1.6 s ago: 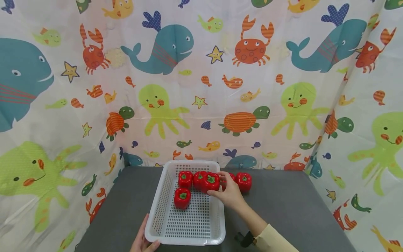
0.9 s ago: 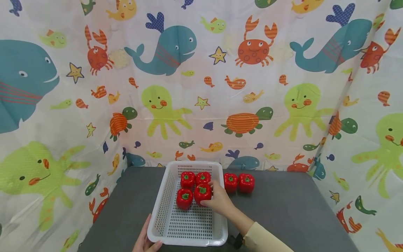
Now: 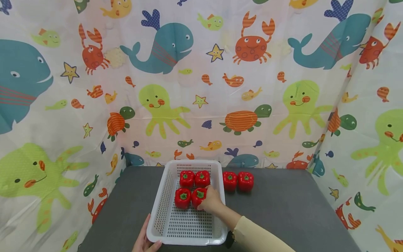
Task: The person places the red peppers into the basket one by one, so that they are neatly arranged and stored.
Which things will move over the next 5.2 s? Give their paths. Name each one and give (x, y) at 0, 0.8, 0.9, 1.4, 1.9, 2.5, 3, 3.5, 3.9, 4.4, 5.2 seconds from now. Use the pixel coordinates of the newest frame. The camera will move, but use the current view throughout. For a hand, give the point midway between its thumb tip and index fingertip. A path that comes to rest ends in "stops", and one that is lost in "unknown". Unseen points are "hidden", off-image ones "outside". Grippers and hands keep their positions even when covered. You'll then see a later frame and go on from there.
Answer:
red bell pepper: (246, 181) (246, 181) (246, 181) (246, 181) (246, 181) (246, 181) (249, 181) (250, 177) (242, 177) (218, 188) (191, 205)
right hand: (203, 197) (202, 194) (201, 192) (220, 177) (249, 169) (248, 176) (252, 179) (253, 174) (244, 176) (221, 185) (193, 201)

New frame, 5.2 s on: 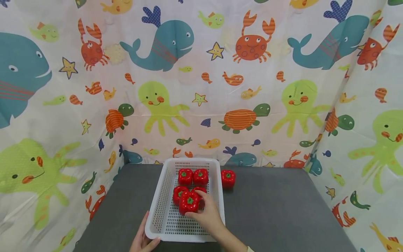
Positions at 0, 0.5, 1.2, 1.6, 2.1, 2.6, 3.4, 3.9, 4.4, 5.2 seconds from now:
red bell pepper: (190, 202) (180, 213) stops
red bell pepper: (228, 178) (228, 178) (228, 178) (228, 178) (228, 178) (228, 178) (228, 178) (228, 180) (234, 177) (215, 185)
right hand: (192, 199) (182, 211) (182, 212) (184, 207) (207, 188) (235, 170) (231, 176) (233, 179) (239, 176) (220, 184)

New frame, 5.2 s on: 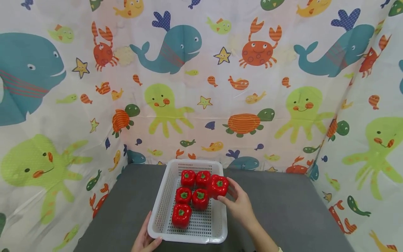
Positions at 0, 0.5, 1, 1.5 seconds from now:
red bell pepper: (218, 186) (203, 208) (200, 216) (199, 216)
right hand: (223, 186) (207, 206) (204, 214) (206, 215)

